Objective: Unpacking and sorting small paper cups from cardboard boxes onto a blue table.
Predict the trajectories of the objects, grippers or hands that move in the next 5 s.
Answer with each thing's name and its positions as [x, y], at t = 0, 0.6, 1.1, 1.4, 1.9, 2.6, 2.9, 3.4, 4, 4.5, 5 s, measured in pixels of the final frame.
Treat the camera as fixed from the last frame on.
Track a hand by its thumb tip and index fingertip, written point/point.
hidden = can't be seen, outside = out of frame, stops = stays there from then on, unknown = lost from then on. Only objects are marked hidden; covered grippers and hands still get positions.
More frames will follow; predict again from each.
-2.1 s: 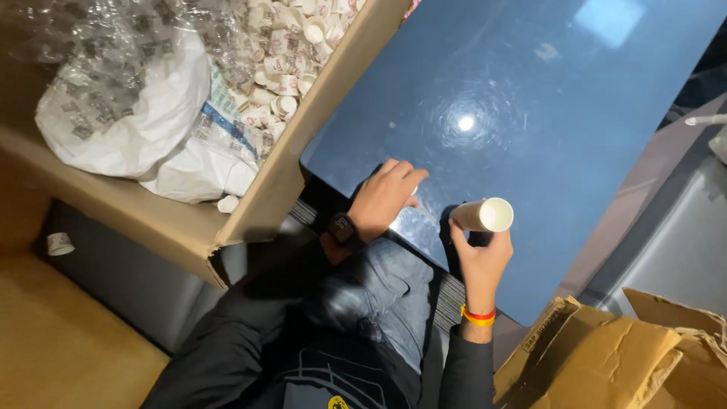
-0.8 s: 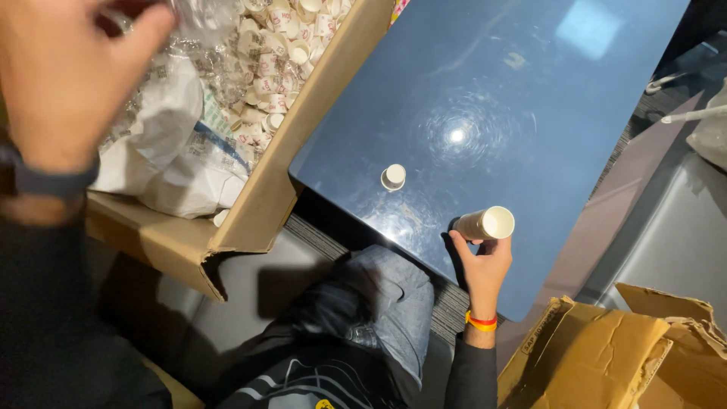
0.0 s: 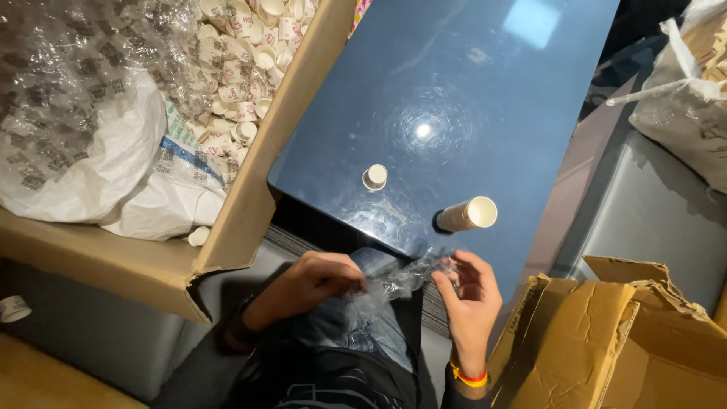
tall stack of paper cups: [468, 215] [468, 215] [468, 215] [468, 215] [468, 215] [521, 268] [472, 259] [465, 234] [466, 233] [455, 232] [442, 247]
clear plastic sleeve: [400, 278] [416, 261] [430, 246] [423, 248] [417, 235] [417, 240] [413, 240] [398, 239] [414, 237] [430, 242] [429, 265]
left hand: [354, 289]/[363, 285] [408, 333]/[434, 277] [425, 263]/[438, 219] [426, 258]/[438, 225] [432, 261]/[432, 222] [432, 250]/[425, 216] [436, 253]/[434, 217] [449, 266]/[446, 209] [442, 256]/[442, 212] [455, 252]/[458, 215] [451, 249]/[458, 219]
right hand: [434, 278]/[454, 254] [402, 310]/[414, 293] [437, 268]/[450, 247] [433, 279]/[440, 263] [479, 220]/[545, 199] [502, 264]/[601, 258] [447, 269]/[527, 242] [450, 243]/[513, 214] [450, 242]/[509, 214] [466, 240]/[483, 213] [469, 243]/[454, 241]

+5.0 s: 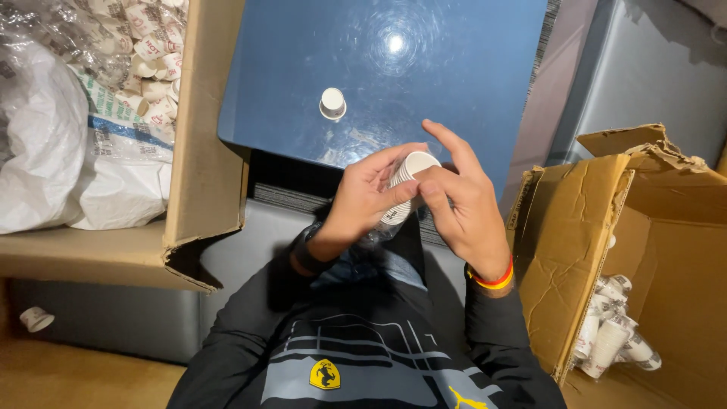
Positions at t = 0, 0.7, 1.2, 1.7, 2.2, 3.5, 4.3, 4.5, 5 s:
tall stack of paper cups: [409, 184] [402, 179] [422, 168] [425, 173] [436, 179] [453, 152] [453, 130] [448, 137] [430, 133]
clear plastic sleeve: [393, 210] [397, 197] [423, 175] [438, 165] [432, 178] [455, 142] [450, 129] [445, 136] [430, 131]
left hand: [418, 185]/[423, 147] [399, 161]/[417, 126] [426, 142]/[452, 125] [447, 144]/[451, 120] [432, 162]/[444, 149] [447, 114]/[454, 100] [425, 87]/[403, 71] [431, 90]/[407, 74] [439, 110]/[426, 94]
right hand: [425, 180]/[416, 177] [409, 193]/[412, 170] [431, 190]/[437, 176] [436, 190]/[440, 175] [452, 173]/[459, 158] [512, 126]/[514, 114] [507, 113]/[512, 101] [493, 112]/[498, 101] [441, 125]/[446, 113]

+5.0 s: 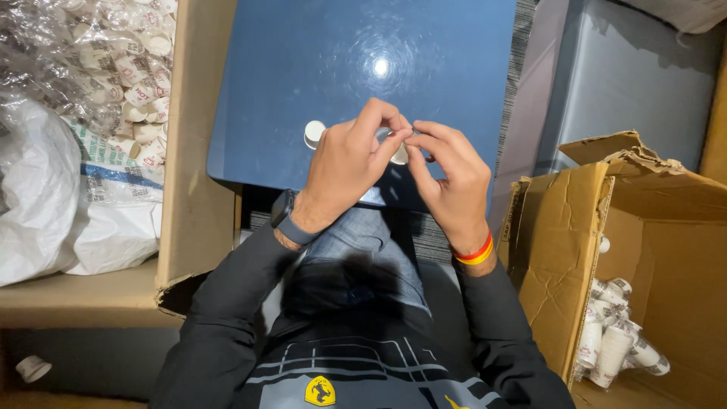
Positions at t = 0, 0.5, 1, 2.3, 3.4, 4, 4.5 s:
clear plastic sleeve: [400, 152] [393, 162] [409, 164] hidden hidden hidden hidden
small white paper cup: [315, 134] [315, 134] [315, 134] [298, 152] [429, 198] [393, 195] [422, 192]
left hand: [406, 132]/[392, 119] [390, 156]/[382, 143] [390, 182]/[403, 154] [316, 158]/[299, 143] [167, 146]/[117, 92] [172, 119]/[147, 73] [101, 111]/[80, 92]
right hand: [410, 146]/[412, 135] [405, 152]/[406, 144] [397, 179]/[407, 163] unknown

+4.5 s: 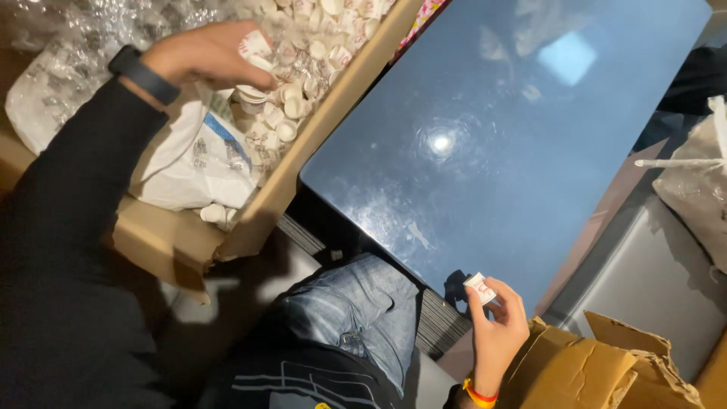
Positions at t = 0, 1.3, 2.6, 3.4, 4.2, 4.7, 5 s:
small white paper cup: [480, 290] [466, 230] stops
small white paper cup: hidden hidden [388, 197] [441, 266] [433, 266] [485, 234] [461, 229]
small white paper cup: hidden [399, 198] [373, 173] [388, 191] [400, 194] stops
few nested white paper cups: hidden [416, 195] [422, 180] stops
left hand: [270, 88]/[261, 64] [407, 225]/[406, 189] [378, 174]/[376, 161] [404, 201]/[388, 173] [424, 276]/[423, 243] [392, 224]/[377, 173] [391, 222]/[382, 178]
right hand: [472, 287]/[489, 280] [412, 231]/[430, 217] [381, 217]/[402, 204] [430, 273]/[450, 256] [423, 280]/[438, 270] [476, 244]/[486, 242] [451, 243]/[463, 236]

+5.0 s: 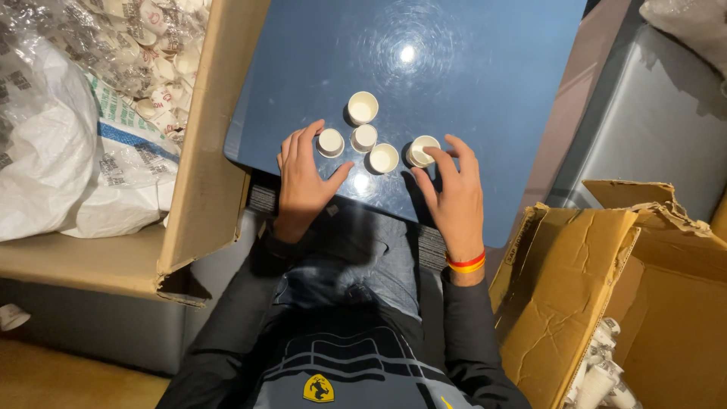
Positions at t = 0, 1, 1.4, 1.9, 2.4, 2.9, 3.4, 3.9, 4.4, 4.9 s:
small white paper cup: [383, 159] [439, 146] [444, 145] [430, 156] hidden hidden hidden hidden hidden hidden
small white paper cup: [331, 143] [331, 143] [341, 150] [368, 183] [372, 187] [388, 199] [381, 196] [470, 151] [437, 153] hidden
small white paper cup: hidden hidden hidden [382, 184] [445, 151] [438, 154] [438, 154] [438, 154] hidden hidden
small white paper cup: [363, 139] [363, 139] [363, 139] [363, 139] [363, 139] [363, 139] [363, 139] [363, 139] [374, 141] [448, 160]
left hand: [351, 167]/[321, 122] [363, 172]/[333, 124] [353, 163]/[341, 137] [371, 196]/[373, 166] [371, 196]/[379, 169] [385, 207]/[390, 179] [381, 206]/[381, 175] [371, 178]/[347, 143] [386, 153]/[370, 125] [392, 161]/[358, 108]
right hand: [419, 169]/[429, 157] [432, 163]/[443, 145] [434, 162]/[449, 148] [385, 205]/[391, 185] [451, 171]/[454, 159] [398, 220]/[399, 202] [398, 220]/[397, 205] [476, 172]/[480, 165] [442, 179]/[447, 164] [435, 187]/[445, 173]

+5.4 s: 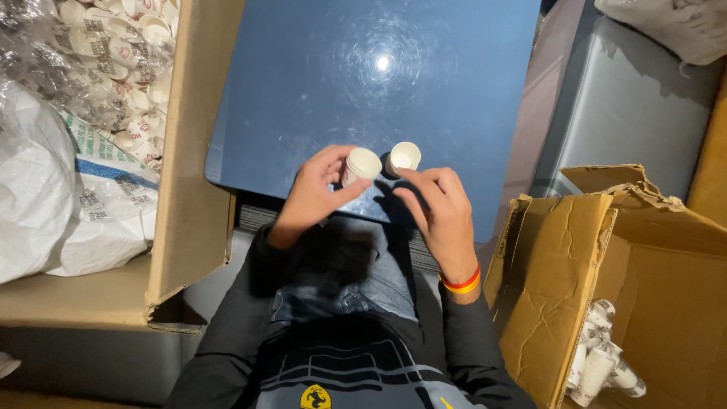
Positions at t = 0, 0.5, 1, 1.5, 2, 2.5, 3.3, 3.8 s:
few nested white paper cups: [360, 167] [371, 208] [363, 203] [368, 207] [397, 162] stops
left hand: [368, 185]/[364, 153] [370, 232]/[379, 195] [368, 222]/[369, 188] [373, 225]/[375, 191] [406, 184]/[393, 144] [388, 210]/[377, 156] [134, 155]/[137, 140] [158, 168]/[141, 103]
right hand: [399, 191]/[406, 166] [387, 224]/[387, 210] [408, 177]/[415, 166] [404, 200]/[403, 190] [420, 187]/[431, 165] [384, 188]/[395, 154] [475, 162]/[471, 143] [473, 155]/[474, 143]

